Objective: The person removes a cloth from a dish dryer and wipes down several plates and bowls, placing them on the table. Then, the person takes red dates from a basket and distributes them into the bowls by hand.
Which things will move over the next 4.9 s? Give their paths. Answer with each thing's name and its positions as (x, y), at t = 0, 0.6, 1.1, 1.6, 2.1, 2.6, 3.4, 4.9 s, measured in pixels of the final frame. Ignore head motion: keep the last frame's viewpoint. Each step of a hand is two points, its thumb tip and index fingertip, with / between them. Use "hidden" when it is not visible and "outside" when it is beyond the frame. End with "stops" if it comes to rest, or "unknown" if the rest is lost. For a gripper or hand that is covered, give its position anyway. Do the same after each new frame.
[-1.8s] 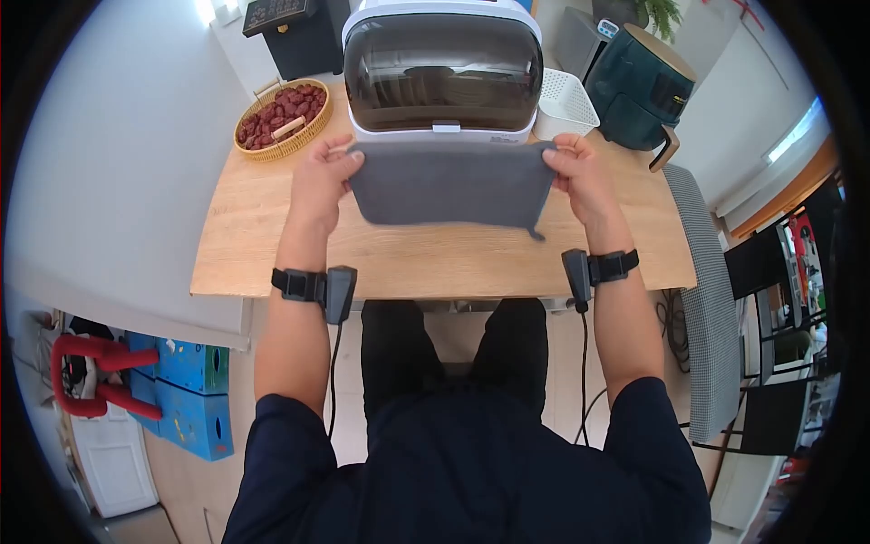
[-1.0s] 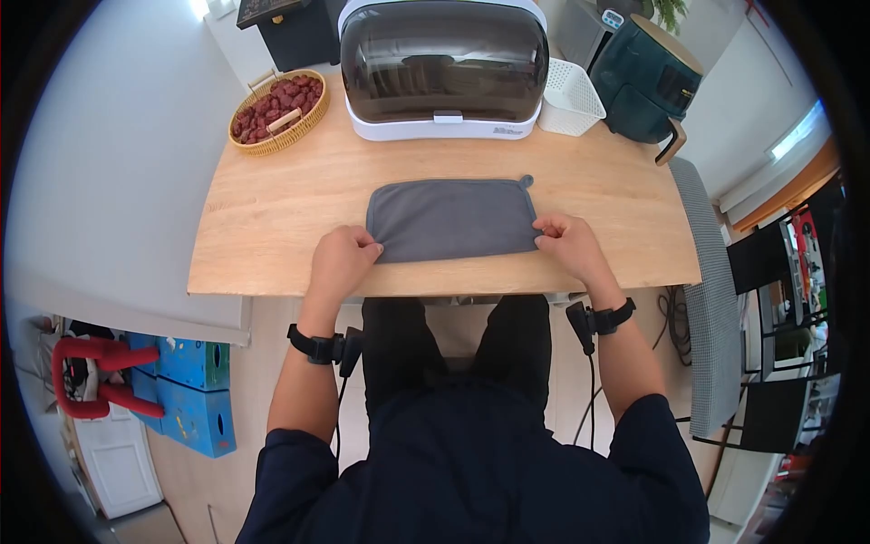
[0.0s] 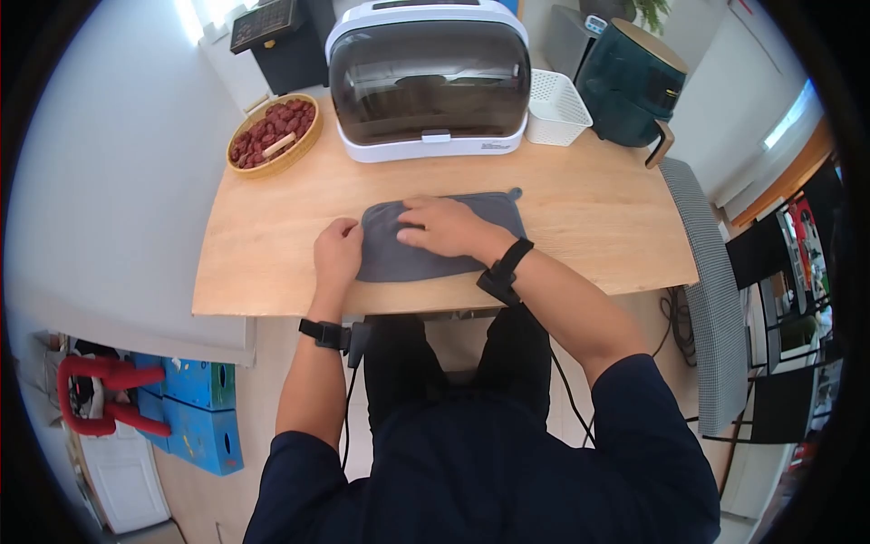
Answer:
gray cloth: (442, 237) (572, 199) (535, 207) (456, 219) (360, 213) (271, 221) (321, 273) (624, 219)
left hand: (354, 226)/(353, 221) (356, 233)/(357, 230) (360, 230)/(359, 224) (465, 213)/(446, 194) (368, 209)/(344, 187) (272, 220)/(256, 203) (324, 277)/(291, 261) (413, 267)/(402, 249)
right hand: (405, 240)/(405, 227) (554, 203)/(552, 179) (508, 204)/(511, 180) (480, 177)/(477, 182) (488, 226)/(481, 228) (487, 233)/(482, 234) (491, 235)/(484, 234) (637, 250)/(647, 233)

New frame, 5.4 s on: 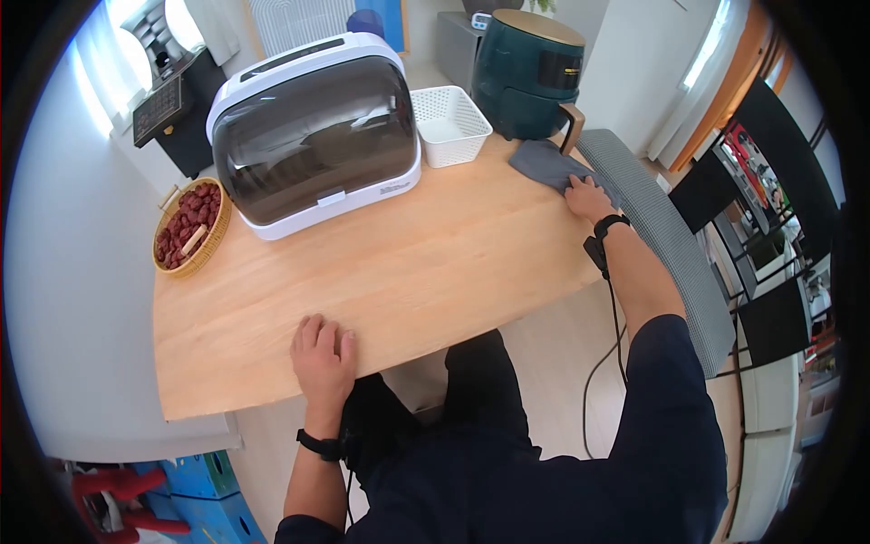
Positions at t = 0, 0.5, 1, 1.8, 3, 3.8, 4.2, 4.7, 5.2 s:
gray cloth: (555, 167) (462, 216) (349, 322) (280, 316) (201, 340) (188, 340) stops
tinted dish dryer lid: (314, 137) (314, 137) (314, 137) (314, 137) (314, 137) (314, 137) (315, 136) (309, 133) (293, 108)
left hand: (346, 336)/(333, 327) (350, 337)/(334, 328) (333, 327)/(320, 308) (291, 333)/(279, 311) (211, 325)/(189, 324) (277, 278)/(282, 274) (279, 289)/(278, 282) stops
right hand: (569, 192)/(570, 177) (467, 249)/(466, 227) (387, 349)/(378, 312) (428, 282)/(426, 286) (431, 289)/(429, 289) (371, 204)/(375, 213) (342, 192)/(341, 206) (336, 177)/(335, 193) (314, 113)/(317, 137)

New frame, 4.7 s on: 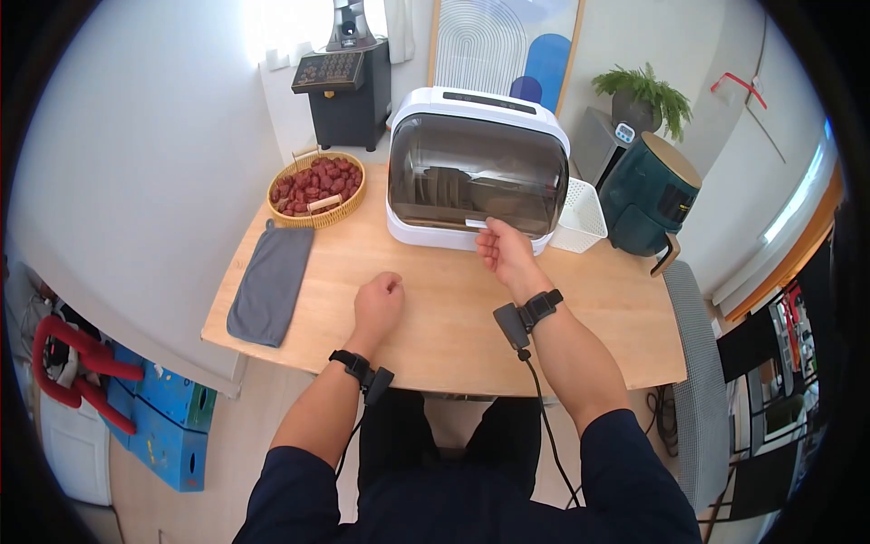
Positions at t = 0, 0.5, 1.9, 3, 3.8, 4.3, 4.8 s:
gray cloth: (270, 284) (270, 284) (270, 284) (272, 279) (279, 284) (412, 312) (409, 323)
tinted dish dryer lid: (477, 171) (480, 146) (483, 139) stops
left hand: (397, 284)/(397, 279) (397, 284)/(398, 279) (396, 286)/(396, 280) (314, 289)/(290, 276) (320, 303)/(295, 284) (456, 341)/(431, 314) (435, 313)/(416, 281)
right hand: (489, 220)/(482, 231) (504, 161)/(496, 181) (491, 245)/(485, 259) (486, 263)/(480, 272) (485, 262)/(482, 275) (489, 262)/(485, 275) (494, 261)/(488, 272)

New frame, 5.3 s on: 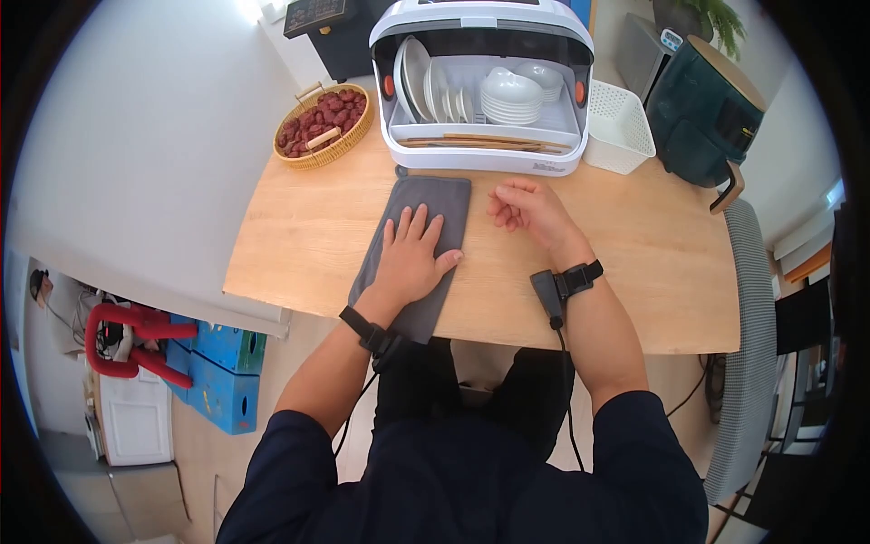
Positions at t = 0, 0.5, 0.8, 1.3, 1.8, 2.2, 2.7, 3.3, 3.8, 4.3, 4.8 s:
gray cloth: (412, 256) (418, 257) (420, 251) (450, 223) (502, 229) (482, 168) (500, 201) (515, 180) (537, 192) (545, 185) (527, 190)
small white saucer: (462, 106) (462, 106) (462, 106) (462, 106) (462, 106) (462, 106) (462, 106) (462, 106) (472, 122) (483, 140) (495, 161)
left hand: (455, 255)/(434, 218) (394, 237)/(378, 231) (401, 218)/(389, 216) (436, 185)/(429, 154) (479, 218)/(473, 193) (439, 154)/(446, 144) (469, 181)/(447, 159) (511, 193)/(488, 162) (468, 110)/(463, 107) (463, 100)/(460, 100) (487, 154)/(485, 143)
right hand: (499, 187)/(495, 200) (487, 199)/(481, 207) (486, 202)/(480, 210) (478, 232)/(467, 194) (520, 182)/(500, 181) (579, 157)/(508, 150) (519, 176)/(497, 169) (524, 156)/(493, 159) (534, 156)/(511, 172) (544, 153)/(519, 166) (526, 159)/(514, 160)

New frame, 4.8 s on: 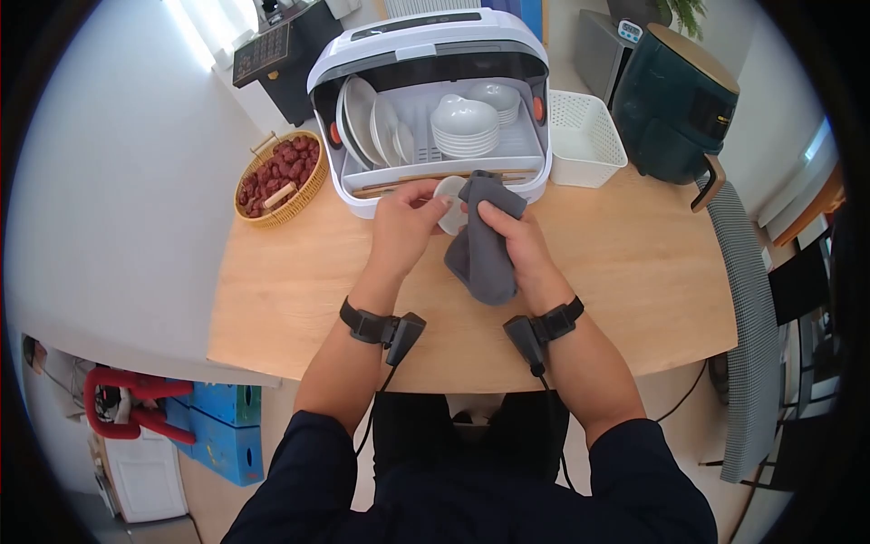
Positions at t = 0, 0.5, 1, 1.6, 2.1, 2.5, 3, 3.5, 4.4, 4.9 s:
gray cloth: (487, 241) (472, 242) (465, 255) (474, 259) (479, 246) (472, 243) (469, 247) (475, 275) (475, 250) (486, 240)
small white saucer: (453, 204) (438, 219) (435, 223) (440, 225) (413, 214) (455, 235) (456, 253) (446, 237) (430, 217) (440, 216)
left hand: (443, 199)/(440, 185) (419, 198)/(442, 191) (406, 197)/(443, 194) (407, 196)/(446, 195) (383, 185)/(420, 181) (444, 210)/(458, 211) (466, 232)/(480, 221) (434, 211)/(439, 203) (409, 195)/(419, 200) (413, 195)/(453, 191)
right hand: (484, 200)/(473, 201) (458, 219)/(467, 201) (450, 248)/(453, 222) (458, 251)/(459, 227) (463, 226)/(472, 203) (468, 213)/(466, 195) (454, 224)/(463, 206) (460, 219)/(449, 243) (467, 208)/(458, 220) (471, 207)/(482, 197)

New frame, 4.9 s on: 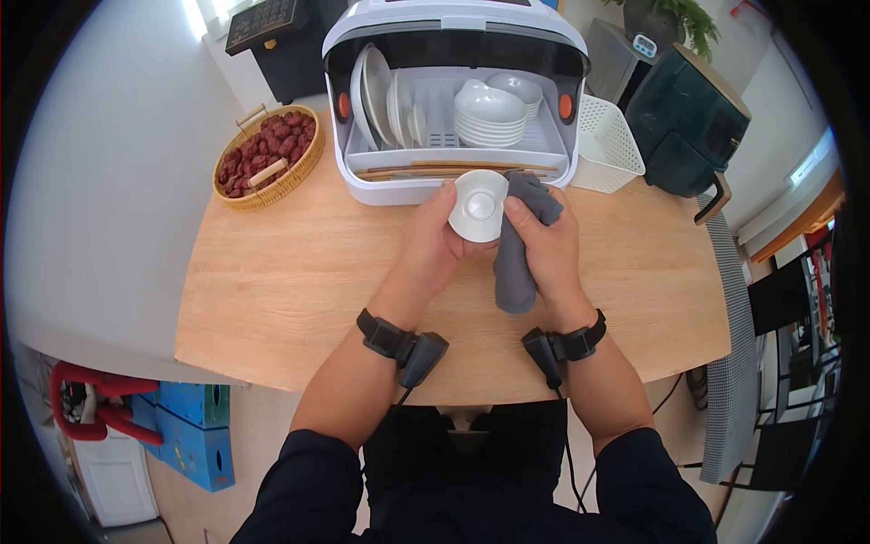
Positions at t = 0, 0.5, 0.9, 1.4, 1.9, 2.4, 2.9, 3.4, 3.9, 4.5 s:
gray cloth: (521, 237) (502, 243) (508, 235) (511, 228) (530, 242) (523, 247) (527, 245) (532, 245) (519, 246) (478, 268)
small white saucer: (478, 205) (486, 211) (490, 227) (490, 226) (441, 235) (427, 236) stops
small white saucer: (417, 126) (417, 126) (417, 126) (417, 126) (417, 126) (417, 126) (432, 147) (449, 171) (468, 199) (461, 214)
left hand: (445, 179)/(484, 180) (464, 194)/(485, 185) (471, 196)/(498, 195) (472, 195)/(496, 197) (445, 208)/(438, 210) (421, 220)/(406, 224) (437, 138)/(428, 133) (427, 123)/(420, 122) (452, 189)/(443, 166) (438, 188)/(467, 180)
right hand: (510, 199)/(515, 190) (489, 229)/(495, 202) (504, 224)/(507, 196) (511, 230)/(509, 199) (517, 201)/(511, 199) (508, 206)/(504, 203) (515, 203)/(507, 205) (517, 202)/(508, 203) (506, 205)/(500, 203) (456, 255)/(457, 220)

